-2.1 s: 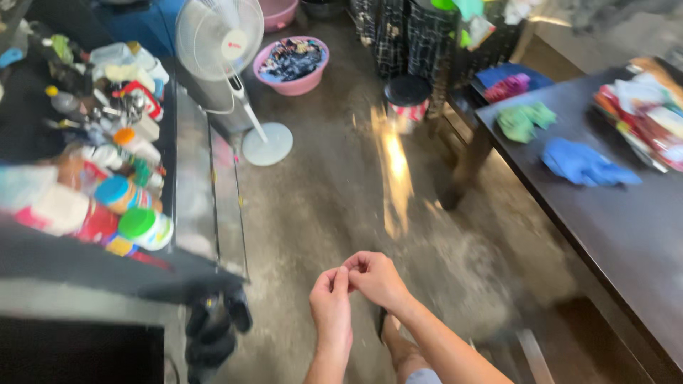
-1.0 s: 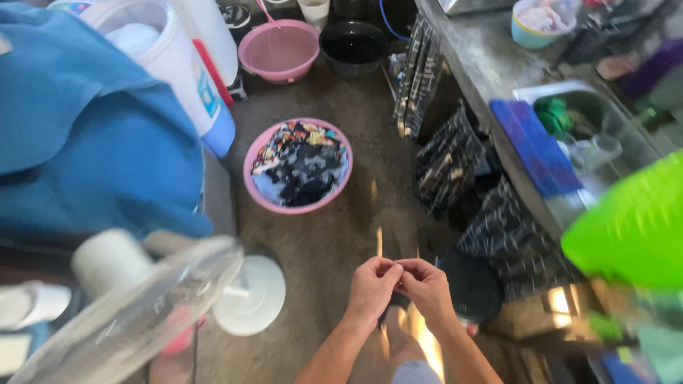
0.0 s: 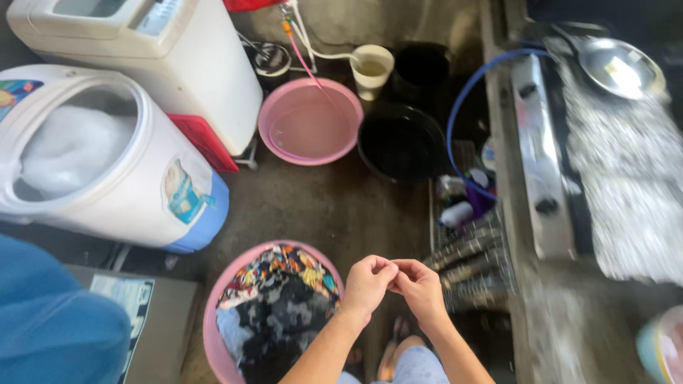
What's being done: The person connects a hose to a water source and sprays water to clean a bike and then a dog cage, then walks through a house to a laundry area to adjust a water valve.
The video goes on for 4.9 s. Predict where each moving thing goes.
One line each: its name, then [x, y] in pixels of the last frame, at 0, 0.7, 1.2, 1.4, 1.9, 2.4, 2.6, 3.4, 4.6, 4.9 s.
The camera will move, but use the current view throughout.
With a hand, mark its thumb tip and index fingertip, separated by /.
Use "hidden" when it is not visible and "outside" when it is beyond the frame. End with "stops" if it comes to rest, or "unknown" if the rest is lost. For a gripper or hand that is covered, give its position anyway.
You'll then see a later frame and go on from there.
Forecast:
left hand: [392, 267]/[393, 269] [329, 104]/[332, 104] [300, 51]/[299, 52] [298, 50]/[298, 54] [294, 42]/[295, 48] [292, 52]/[292, 58] [279, 62]/[279, 66] [300, 212]/[295, 211] outside outside
right hand: [394, 271]/[389, 265] [331, 108]/[329, 109] [311, 55]/[308, 55] [302, 35]/[302, 35] [286, 21]/[285, 12] [272, 27]/[286, 23] [268, 63]/[269, 66] [293, 211]/[298, 215] outside outside

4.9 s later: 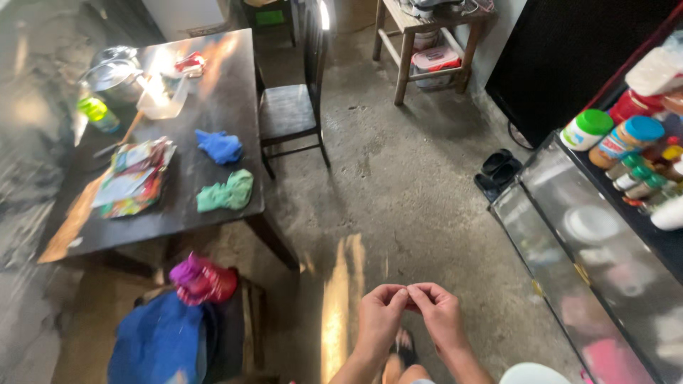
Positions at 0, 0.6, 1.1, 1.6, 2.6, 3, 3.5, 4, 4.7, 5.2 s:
left hand: [403, 288]/[408, 289] [380, 75]/[383, 78] outside outside outside outside outside outside outside outside
right hand: [414, 286]/[407, 287] [388, 83]/[385, 87] outside/[381, 1] outside outside outside outside outside outside outside

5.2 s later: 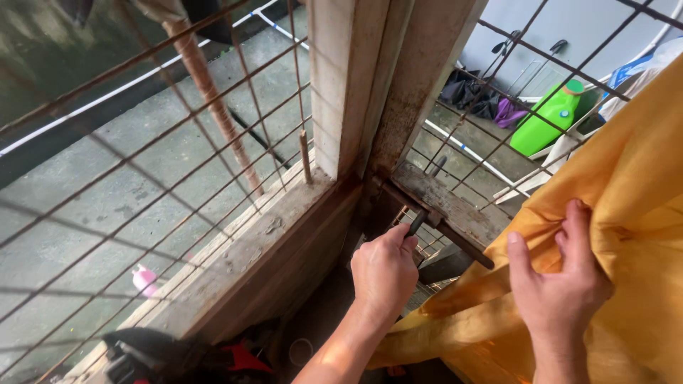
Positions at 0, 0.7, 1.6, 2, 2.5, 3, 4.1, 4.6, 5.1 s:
yellow curtain: [598, 256] [609, 211] [659, 168] [638, 158] [658, 124] [658, 124] hidden hidden hidden
metal wire-mesh gate: [480, 149] [564, 75] outside outside [573, 1] [497, 96] [430, 135] hidden hidden
rusty sliding bolt latch: [429, 217] [505, 123] [585, 47] [585, 47] hidden hidden hidden hidden hidden
left hand: [414, 237]/[410, 228] [480, 145]/[481, 135] [584, 35]/[579, 17] [555, 57]/[564, 40] [504, 69]/[521, 69] [420, 133]/[472, 160] [279, 112]/[281, 118] [121, 104]/[123, 108] outside
right hand: [521, 235]/[573, 208] [653, 176]/[659, 171] [657, 113]/[671, 114] [645, 118]/[649, 116] [469, 111]/[476, 114] [375, 113]/[371, 121] [257, 83]/[248, 95] [121, 103]/[125, 114] outside

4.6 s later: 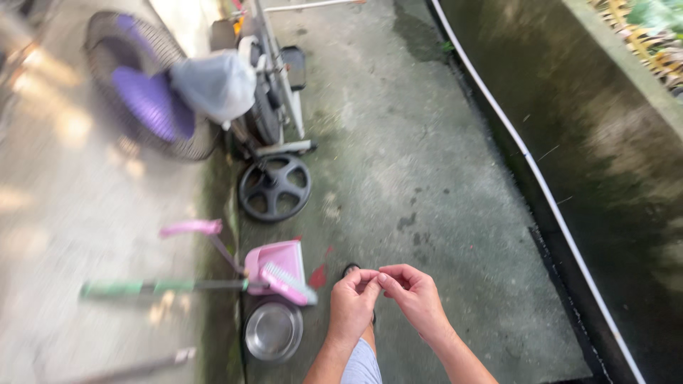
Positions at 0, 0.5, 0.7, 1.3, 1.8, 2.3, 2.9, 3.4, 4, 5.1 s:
left hand: [380, 276]/[382, 275] [409, 85]/[410, 88] [414, 23]/[415, 27] outside outside outside outside outside outside outside
right hand: [383, 277]/[380, 273] [412, 92]/[409, 94] [417, 28]/[414, 32] outside outside outside outside outside outside outside

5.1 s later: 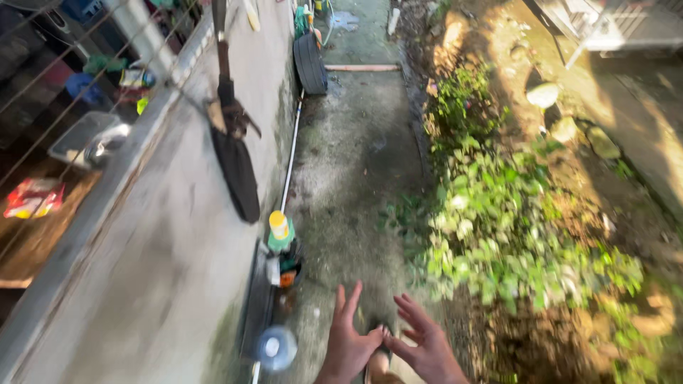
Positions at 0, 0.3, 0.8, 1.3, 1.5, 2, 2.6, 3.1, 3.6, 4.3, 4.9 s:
left hand: [369, 329]/[361, 299] [368, 202]/[369, 200] [359, 79]/[361, 80] [366, 13]/[367, 15] [364, 1]/[364, 3] outside outside outside outside outside outside
right hand: [391, 340]/[396, 304] [390, 204]/[388, 199] [380, 91]/[379, 91] [375, 16]/[374, 17] outside/[371, 0] outside outside outside outside outside outside

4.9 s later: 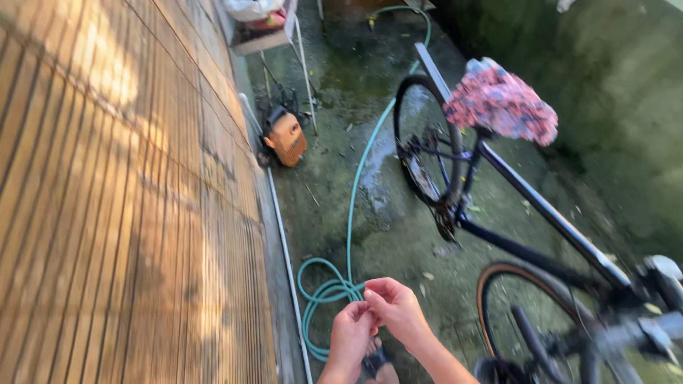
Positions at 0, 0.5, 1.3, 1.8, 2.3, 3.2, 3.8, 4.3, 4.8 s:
green garden hose with nozzle: [351, 219] [351, 219] [351, 219] [351, 219] [351, 219] [428, 55] outside outside outside
left hand: [372, 307]/[379, 308] [353, 133]/[359, 135] [357, 11]/[358, 14] outside outside [439, 52]/[437, 56] outside outside outside
right hand: [369, 293]/[366, 288] [351, 133]/[349, 134] [368, 14]/[370, 18] outside outside [427, 53]/[430, 56] [444, 4]/[444, 5] outside outside

